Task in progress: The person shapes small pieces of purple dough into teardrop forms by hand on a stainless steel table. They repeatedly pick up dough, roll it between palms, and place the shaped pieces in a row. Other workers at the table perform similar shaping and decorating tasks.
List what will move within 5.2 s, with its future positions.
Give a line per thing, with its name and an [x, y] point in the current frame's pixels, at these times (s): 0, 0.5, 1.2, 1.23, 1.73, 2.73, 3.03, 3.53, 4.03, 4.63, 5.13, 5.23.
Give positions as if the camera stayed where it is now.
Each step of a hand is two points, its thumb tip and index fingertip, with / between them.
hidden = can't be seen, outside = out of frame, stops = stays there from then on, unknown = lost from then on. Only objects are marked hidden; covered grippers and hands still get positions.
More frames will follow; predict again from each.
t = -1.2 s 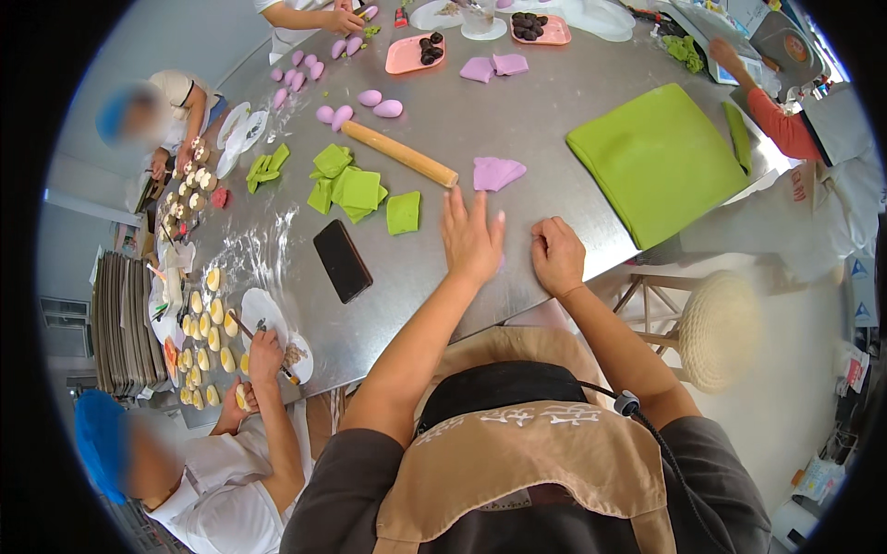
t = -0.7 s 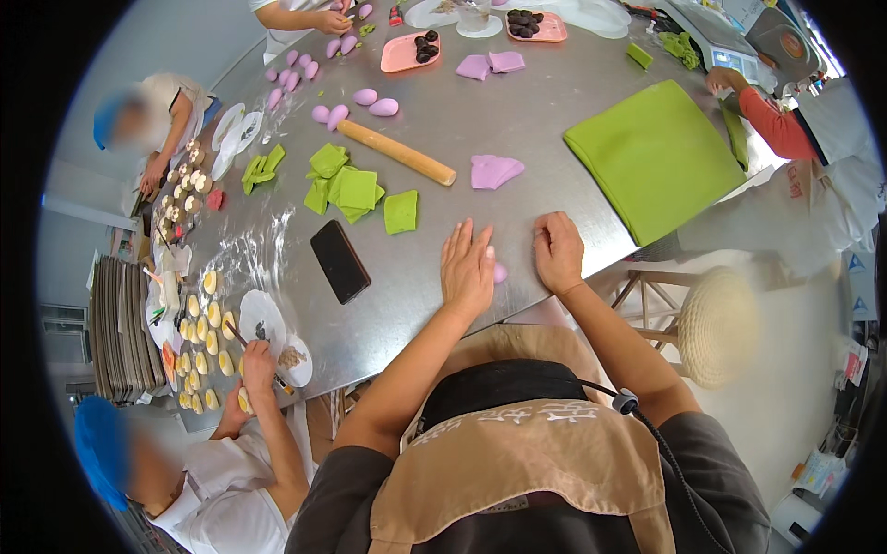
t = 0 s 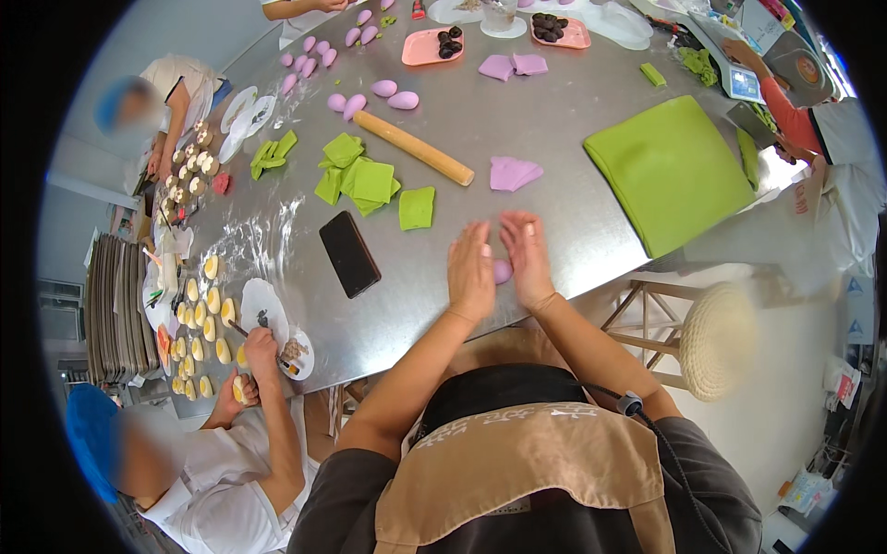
purple dough teardrop: [500, 271] [493, 270] [483, 267] [485, 268] hidden hidden hidden hidden hidden [482, 276] [482, 267] [482, 266]
left hand: [485, 248]/[482, 223] [501, 269]/[488, 233] [444, 230]/[448, 208] [457, 234]/[456, 211] [494, 244]/[477, 209] [499, 265]/[499, 245] [502, 271]/[505, 251] [493, 259]/[483, 229] [490, 260]/[477, 224] [448, 239]/[457, 218] [488, 230]/[483, 212] [496, 249]/[490, 227]
right hand: [530, 222]/[513, 214] [479, 265]/[473, 235] [527, 212]/[511, 192] [520, 216]/[506, 195] [470, 234]/[466, 205] [521, 247]/[518, 225] [523, 251]/[519, 227] [474, 259]/[468, 228] [470, 260]/[465, 229] [553, 236]/[553, 216] [544, 237]/[543, 222] [541, 239]/[541, 225]

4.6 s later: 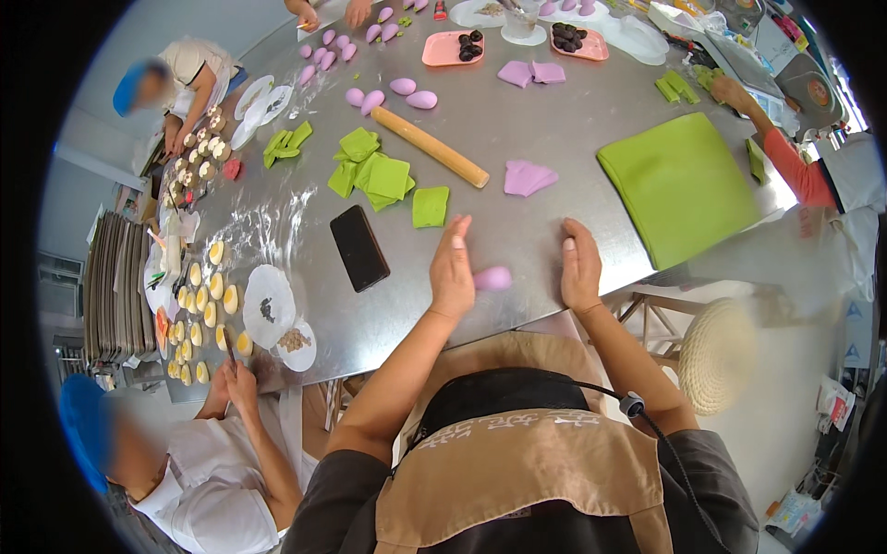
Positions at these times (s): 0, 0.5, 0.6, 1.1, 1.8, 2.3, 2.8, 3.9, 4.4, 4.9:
purple dough teardrop: [492, 278] [492, 270] [493, 268] [493, 260] [491, 259] [471, 173] [452, 100] [449, 108] stops
flat purple dough piece: [527, 177] [527, 177] [527, 177] [527, 177] [527, 177] [527, 177] [527, 177] [506, 263] [510, 289] [503, 278]
left hand: [460, 240]/[469, 220] [499, 234]/[495, 216] [506, 253]/[501, 231] [498, 256]/[502, 252] [490, 268]/[474, 236] [509, 290]/[506, 259] [459, 115]/[451, 96] [510, 278]/[501, 264] [506, 292]/[509, 293] [508, 285]/[510, 277]
right hand: [562, 244]/[564, 224] [554, 244]/[554, 229] [551, 246]/[552, 232] [544, 250]/[547, 240] [548, 251]/[547, 243] [550, 251]/[550, 245] [549, 251]/[549, 245] [543, 242]/[523, 250] [520, 275]/[514, 271] [514, 273]/[514, 267]

